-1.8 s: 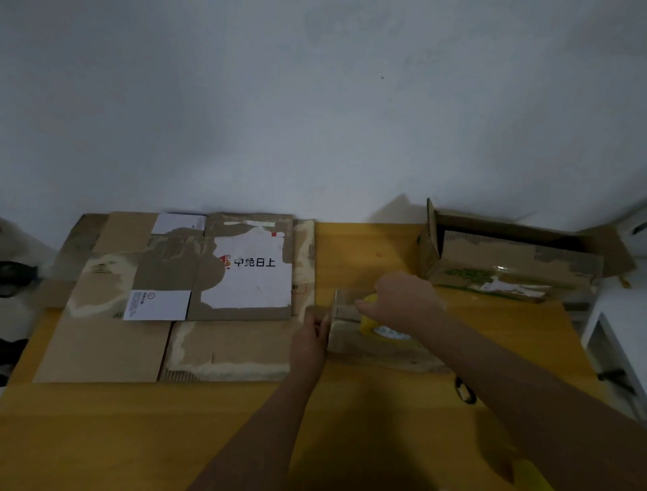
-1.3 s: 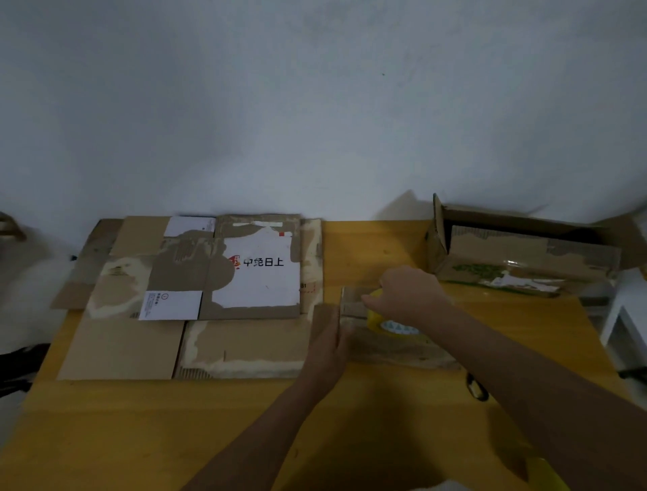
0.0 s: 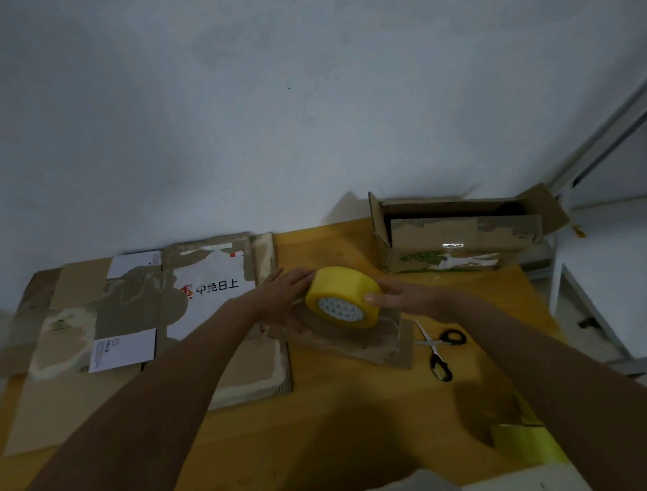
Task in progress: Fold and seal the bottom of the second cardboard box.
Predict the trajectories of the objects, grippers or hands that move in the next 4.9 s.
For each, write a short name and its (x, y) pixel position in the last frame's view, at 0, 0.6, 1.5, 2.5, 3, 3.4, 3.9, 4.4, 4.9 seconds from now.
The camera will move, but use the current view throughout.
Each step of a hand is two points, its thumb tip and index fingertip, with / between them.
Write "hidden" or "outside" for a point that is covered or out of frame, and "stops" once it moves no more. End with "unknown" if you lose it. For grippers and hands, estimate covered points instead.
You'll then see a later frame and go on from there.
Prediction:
small narrow cardboard box: (342, 329) (328, 326) (318, 304) (329, 298) stops
yellow tape roll: (344, 298) (317, 284) (327, 296) (376, 374) (367, 374) stops
left hand: (308, 329)/(318, 269) (302, 301)/(293, 296) (350, 336)/(303, 296) (353, 335)/(307, 294) (334, 342)/(305, 294) (328, 316)/(319, 279) (348, 326)/(343, 293) (354, 334)/(342, 297) (354, 335)/(342, 295)
right hand: (361, 298)/(350, 289) (326, 295)/(325, 291) (325, 287)/(330, 302) (359, 349)/(377, 310) (355, 356)/(381, 313) (354, 348)/(367, 345) (354, 354)/(375, 368) (400, 344)/(397, 354) (439, 362)/(435, 345)

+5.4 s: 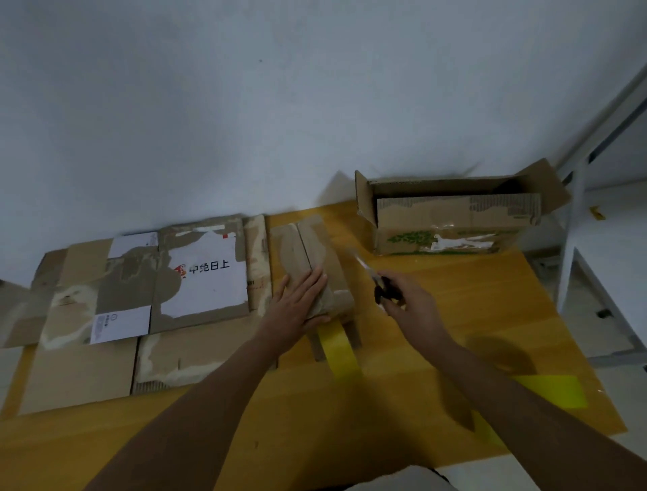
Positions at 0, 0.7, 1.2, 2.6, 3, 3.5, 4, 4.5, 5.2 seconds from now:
yellow tape roll: (339, 349) (323, 346) (325, 363) (332, 376) (331, 376) (314, 429) (298, 400) (285, 403) (285, 403)
black-handled scissors: (379, 281) (312, 283) (312, 284) (345, 321) (347, 320) (346, 314) (347, 321) (351, 322) (401, 341)
left hand: (329, 315)/(323, 274) (308, 323)/(308, 323) (327, 325)/(314, 312) (329, 345)/(329, 343) (324, 340)/(327, 341) (306, 387)/(308, 390) (255, 395)/(261, 395) (310, 288)/(317, 281) (315, 289)/(324, 271)
right hand: (381, 297)/(378, 271) (325, 305)/(322, 280) (323, 301)/(317, 273) (344, 336)/(345, 325) (349, 338)/(348, 327) (352, 329)/(347, 317) (355, 332)/(349, 327) (363, 328)/(353, 326) (405, 351)/(407, 340)

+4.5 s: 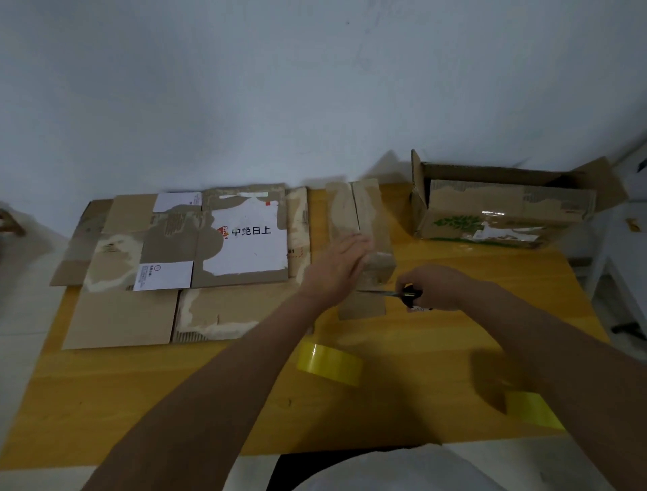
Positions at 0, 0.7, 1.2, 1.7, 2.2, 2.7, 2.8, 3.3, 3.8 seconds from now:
black-handled scissors: (398, 294) (438, 321) (442, 304) stops
left hand: (368, 254)/(371, 250) (368, 258)/(375, 243) (363, 251)/(373, 244) (362, 254)/(373, 244) (362, 254)/(373, 244) (362, 254)/(373, 243) (363, 252)/(373, 243) (309, 267)/(318, 261) (300, 358)/(312, 368)
right hand: (411, 300)/(400, 298) (443, 329)/(445, 320) (411, 290)/(399, 290) (374, 290)/(368, 289) (370, 283)/(369, 284) (371, 287)/(368, 293) (380, 292)/(377, 292) (311, 341)/(341, 350) (316, 329)/(321, 338)

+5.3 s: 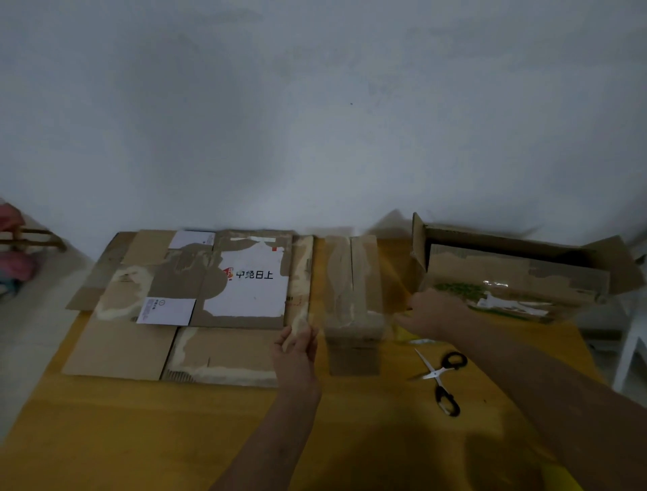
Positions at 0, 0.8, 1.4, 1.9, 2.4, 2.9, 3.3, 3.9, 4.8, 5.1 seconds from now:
small narrow cardboard box: (354, 296) (354, 296) (358, 298) (360, 298) (362, 295) (362, 293) (363, 290) (366, 288) (359, 291) (359, 290)
yellow tape roll: (417, 329) (414, 330) (403, 355) (390, 368) (386, 365) (389, 361) (389, 361) (389, 361) (385, 358) (396, 369)
black-handled scissors: (439, 376) (439, 376) (439, 376) (439, 376) (439, 376) (438, 377) (443, 377) (363, 304) (351, 312) (349, 312)
left hand: (308, 331)/(294, 326) (320, 343)/(302, 329) (322, 315)/(293, 297) (309, 298)/(289, 284) (349, 347)/(354, 320) (356, 341)/(356, 322) (357, 340)/(355, 325) (353, 337)/(354, 323) (390, 345)/(358, 339) (392, 351)/(368, 351)
right hand: (392, 310)/(418, 320) (381, 315)/(420, 322) (368, 324)/(400, 341) (363, 324)/(385, 355) (355, 325)/(382, 350) (445, 391)/(445, 366) (455, 381)/(449, 357) (371, 320)/(361, 297) (364, 320)/(350, 299) (364, 320)/(349, 299)

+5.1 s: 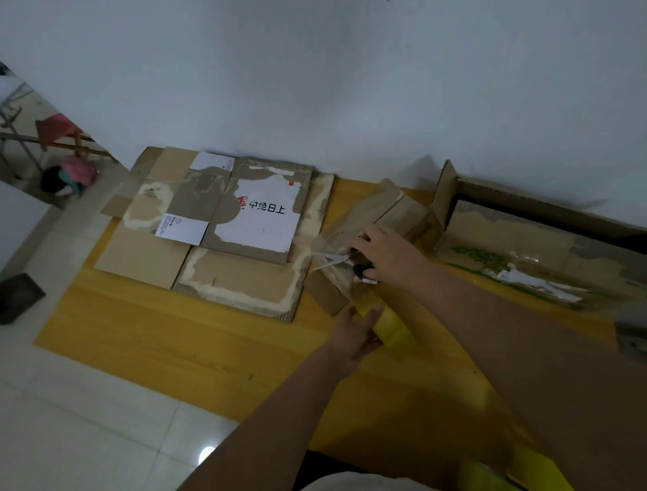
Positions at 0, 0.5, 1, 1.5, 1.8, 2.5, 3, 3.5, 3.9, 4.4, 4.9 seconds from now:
yellow tape roll: (385, 324) (394, 339) (398, 338) (397, 340) (397, 339) (383, 350) (329, 347) (321, 340) (315, 343) stops
black-handled scissors: (349, 259) (350, 257) (359, 250) (414, 288) (394, 288) (393, 286) (383, 304) (380, 305) (374, 305) (423, 360) (407, 339)
left hand: (383, 305)/(363, 301) (382, 312)/(378, 311) (382, 315)/(379, 313) (379, 314)/(378, 317) (377, 313)/(381, 314) (363, 321)/(367, 321) (292, 349)/(298, 349) (277, 337)/(275, 330) (336, 258)/(351, 252) (327, 257)/(359, 250) (333, 256)/(366, 245)
right hand: (361, 270)/(349, 246) (361, 268)/(348, 244) (363, 266)/(349, 244) (417, 302)/(414, 287) (400, 305)/(389, 292) (404, 283)/(388, 283) (399, 299)/(380, 298) (397, 306)/(383, 299) (393, 311)/(383, 296) (422, 367)/(440, 356) (393, 351)/(412, 348)

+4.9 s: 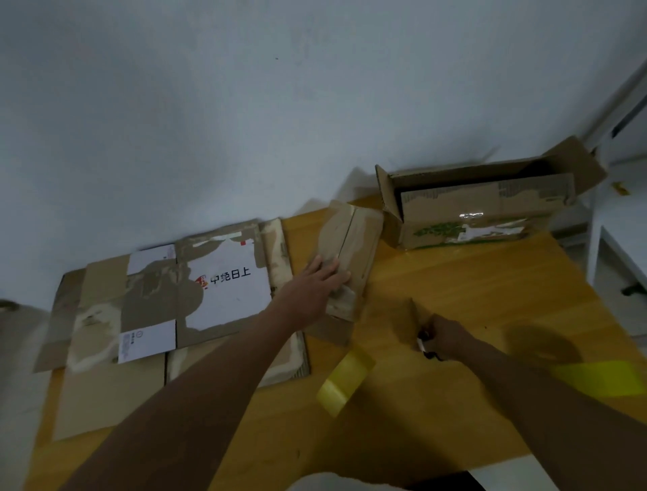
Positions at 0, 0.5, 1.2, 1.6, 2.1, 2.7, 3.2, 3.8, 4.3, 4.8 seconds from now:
small narrow cardboard box: (342, 265) (339, 264) (325, 273) (324, 273) (324, 271) (323, 271) (323, 269) (324, 271) (332, 268) (332, 269)
black-handled scissors: (422, 330) (407, 325) stops
left hand: (324, 289)/(347, 266) (319, 291)/(342, 266) (331, 306)/(330, 284) (333, 315)/(331, 282) (354, 306)/(339, 269) (351, 307)/(341, 268) (351, 308)/(340, 268) (303, 285)/(317, 255) (265, 314)/(287, 318) (282, 309)/(284, 308)
right hand: (415, 348)/(427, 336) (369, 301)/(361, 308) (374, 296)/(374, 306) (375, 295)/(374, 307) (371, 287)/(371, 297) (357, 280)/(359, 286) (358, 309)/(352, 289) (327, 303)/(333, 289) (301, 309)/(335, 279) (298, 311)/(336, 278)

